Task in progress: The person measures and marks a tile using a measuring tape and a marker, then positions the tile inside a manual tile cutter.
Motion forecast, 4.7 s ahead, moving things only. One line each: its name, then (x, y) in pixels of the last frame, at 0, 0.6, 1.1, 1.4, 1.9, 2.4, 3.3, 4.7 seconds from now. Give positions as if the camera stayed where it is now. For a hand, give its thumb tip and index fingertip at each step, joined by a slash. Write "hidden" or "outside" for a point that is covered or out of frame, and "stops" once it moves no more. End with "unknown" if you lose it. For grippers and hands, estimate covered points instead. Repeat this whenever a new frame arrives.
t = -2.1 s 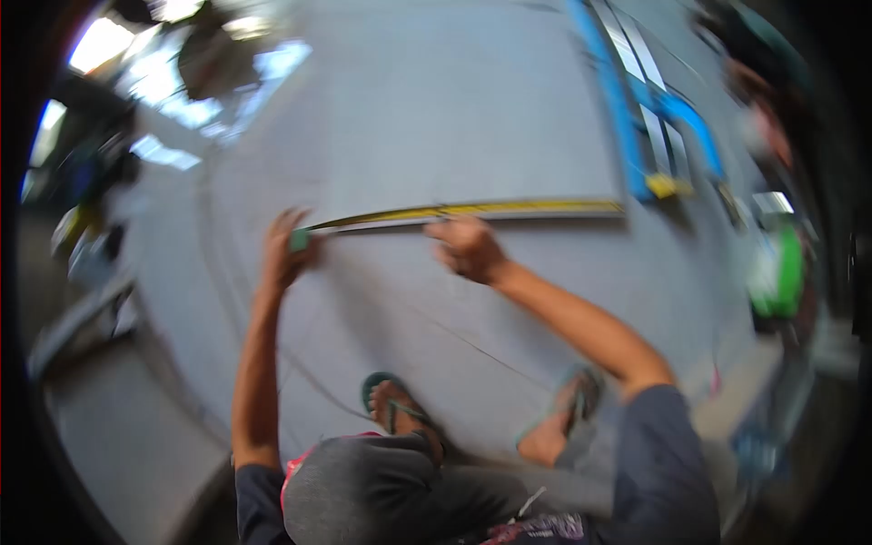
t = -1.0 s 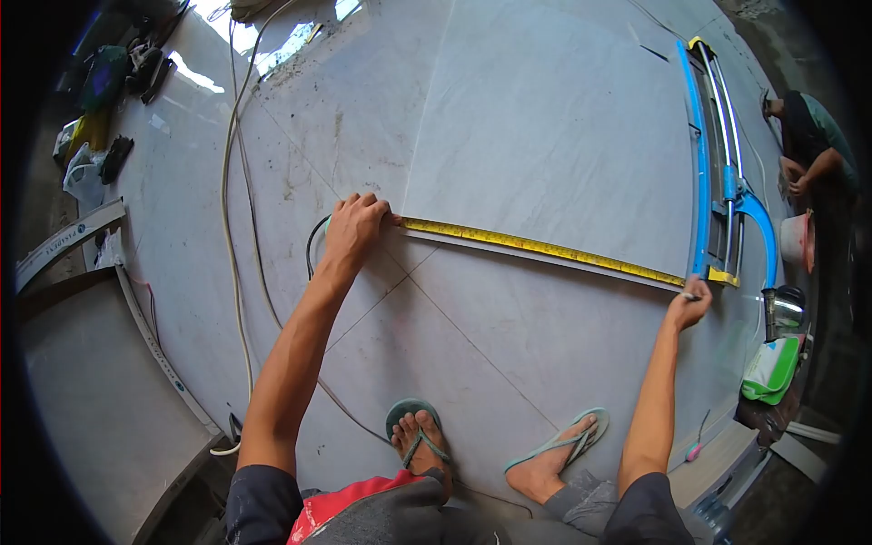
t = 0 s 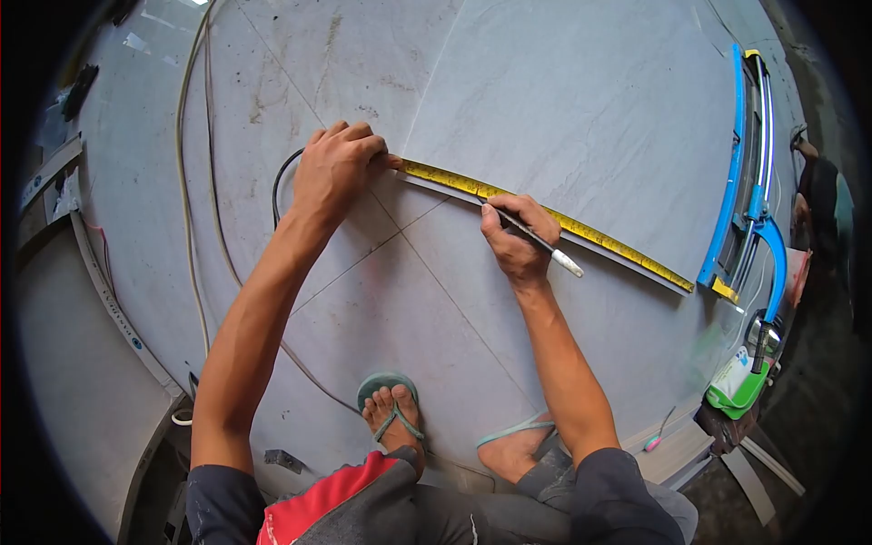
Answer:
green tape measure with yellow blade: (484, 189) (491, 193) (489, 194) (490, 193) (491, 195) (493, 197) (542, 217) (527, 211)
black marker with white cap: (535, 240) (531, 242) (531, 240) (530, 242) (529, 243) (530, 248) (616, 282) (595, 265)
right hand: (489, 206)/(495, 202) (488, 209)/(497, 208) (488, 209)/(497, 206) (489, 209)/(497, 204) (492, 210)/(497, 206) (491, 216)/(496, 214) (586, 253)/(591, 252) (565, 236)/(570, 239)

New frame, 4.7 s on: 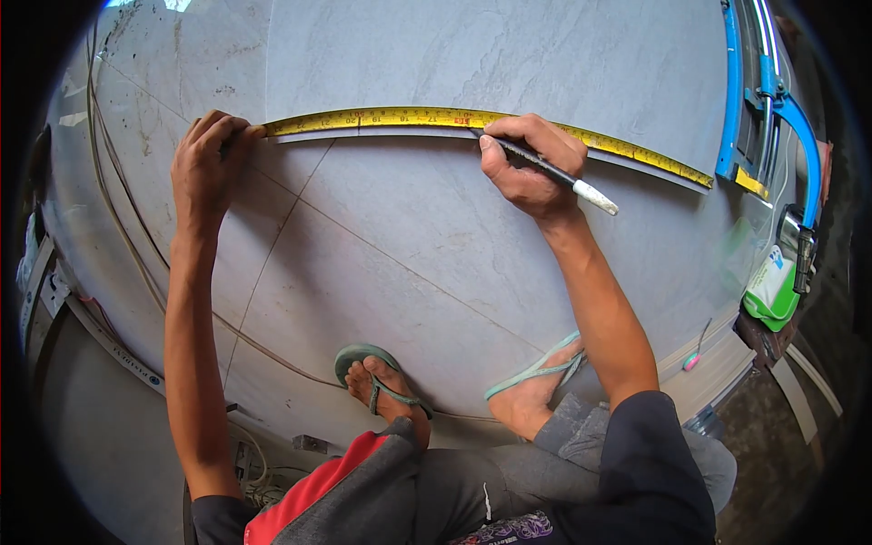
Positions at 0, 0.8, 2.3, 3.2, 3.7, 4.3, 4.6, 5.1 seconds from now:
green tape measure with yellow blade: (443, 117) (443, 117) (455, 120) (492, 125) stops
black marker with white cap: (546, 168) (549, 166) (617, 166) (643, 186) (633, 182) stops
right hand: (488, 137)/(495, 138) (490, 138)/(497, 139) (565, 133)/(565, 129) (603, 158)/(609, 157) (592, 157)/(598, 154) stops

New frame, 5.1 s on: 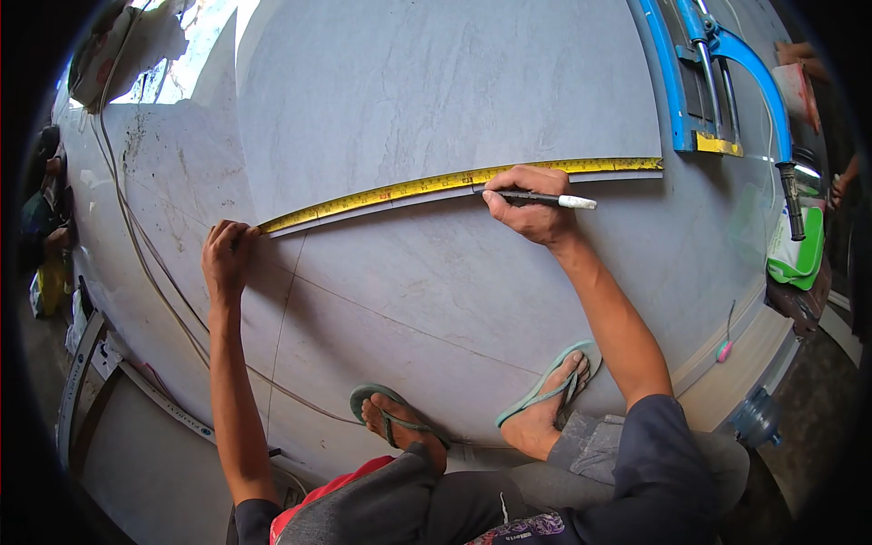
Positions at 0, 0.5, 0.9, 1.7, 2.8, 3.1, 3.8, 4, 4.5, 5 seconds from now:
green tape measure with yellow blade: (431, 184) (430, 185) (429, 186) (442, 179) stops
black marker with white cap: (538, 198) (540, 195) (560, 173) (623, 193) (613, 187) (613, 185) (615, 182) (613, 184) (677, 183) (670, 183)
right hand: (490, 192)/(494, 186) (489, 193)/(492, 187) (514, 171)/(512, 169) (578, 188)/(581, 182) (574, 181)/(576, 177) (573, 182)/(574, 178) (574, 182)/(574, 178) (574, 182)/(574, 178) (644, 170)/(642, 172) (637, 175)/(635, 172)

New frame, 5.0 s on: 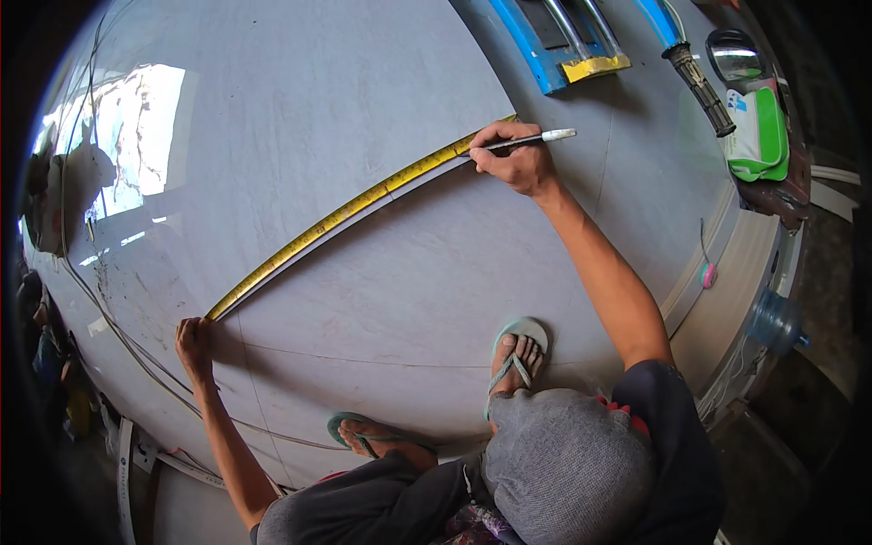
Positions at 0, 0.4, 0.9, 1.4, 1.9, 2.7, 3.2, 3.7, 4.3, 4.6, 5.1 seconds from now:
green tape measure with yellow blade: (338, 217) (338, 215) (339, 214) (339, 213) (339, 212) (341, 212) (340, 212) (325, 225) (195, 225) hidden (131, 31)
black marker with white cap: (520, 142) (519, 141) (518, 141) (518, 138) (516, 137) (518, 136) (520, 136) (560, 140) (627, 14) hidden outside
right hand: (475, 152)/(475, 149) (475, 152)/(475, 149) (474, 152)/(474, 149) (474, 152)/(473, 151) (473, 151)/(476, 154) (474, 149)/(477, 153) (476, 150)/(479, 154) (522, 113)/(532, 111) outside unknown

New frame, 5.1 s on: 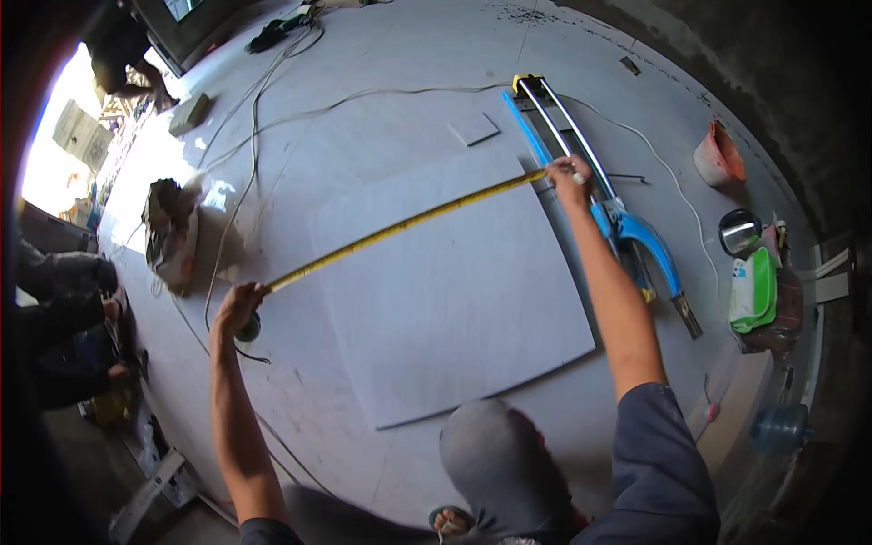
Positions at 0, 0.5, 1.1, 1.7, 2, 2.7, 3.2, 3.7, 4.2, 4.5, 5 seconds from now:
green tape measure with yellow blade: (402, 226) (403, 186) (400, 187) (387, 187) (371, 192) (344, 201) stops
black marker with white cap: (572, 173) (525, 148) (526, 146) (520, 146) (383, 158) (342, 168) stops
left hand: (264, 287)/(260, 301) (296, 232)/(289, 244) (310, 225)/(299, 236) (310, 216)/(299, 224) stops
right hand: (547, 165)/(555, 165) (513, 145)/(518, 144) (510, 147)/(517, 144) (505, 137)/(511, 135) (366, 156)/(365, 166) (333, 189)/(335, 190) stops

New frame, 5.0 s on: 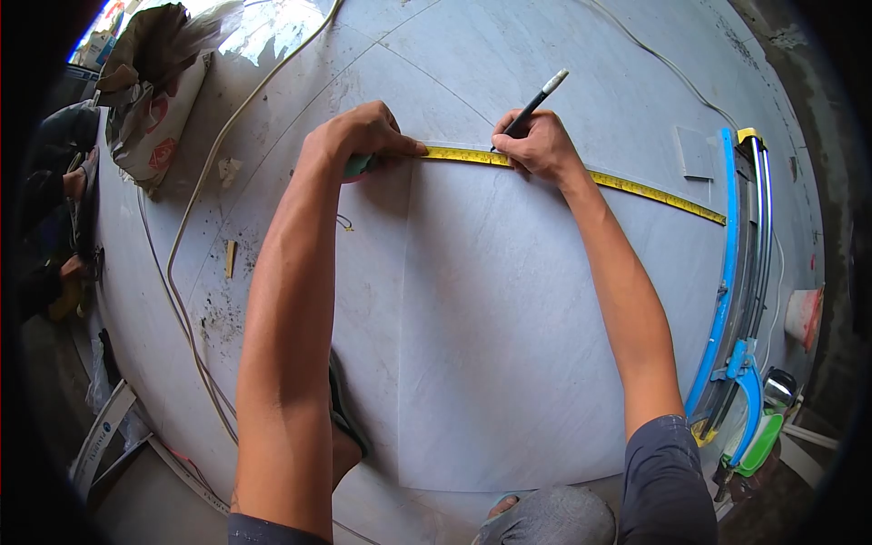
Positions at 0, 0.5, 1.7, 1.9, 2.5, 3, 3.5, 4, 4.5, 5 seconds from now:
green tape measure with yellow blade: (499, 159) (498, 159) (573, 173) (570, 173) (559, 170) (559, 170) (559, 170) (557, 170) (559, 169) (577, 173)
black marker with white cap: (533, 105) (532, 106) (649, 140) (634, 135) (620, 131) (608, 127) (608, 128) (609, 126) (616, 127) (685, 155)
right hand: (500, 139)/(502, 146) (497, 138)/(500, 144) (611, 151)/(611, 155) (593, 153)/(594, 157) unknown

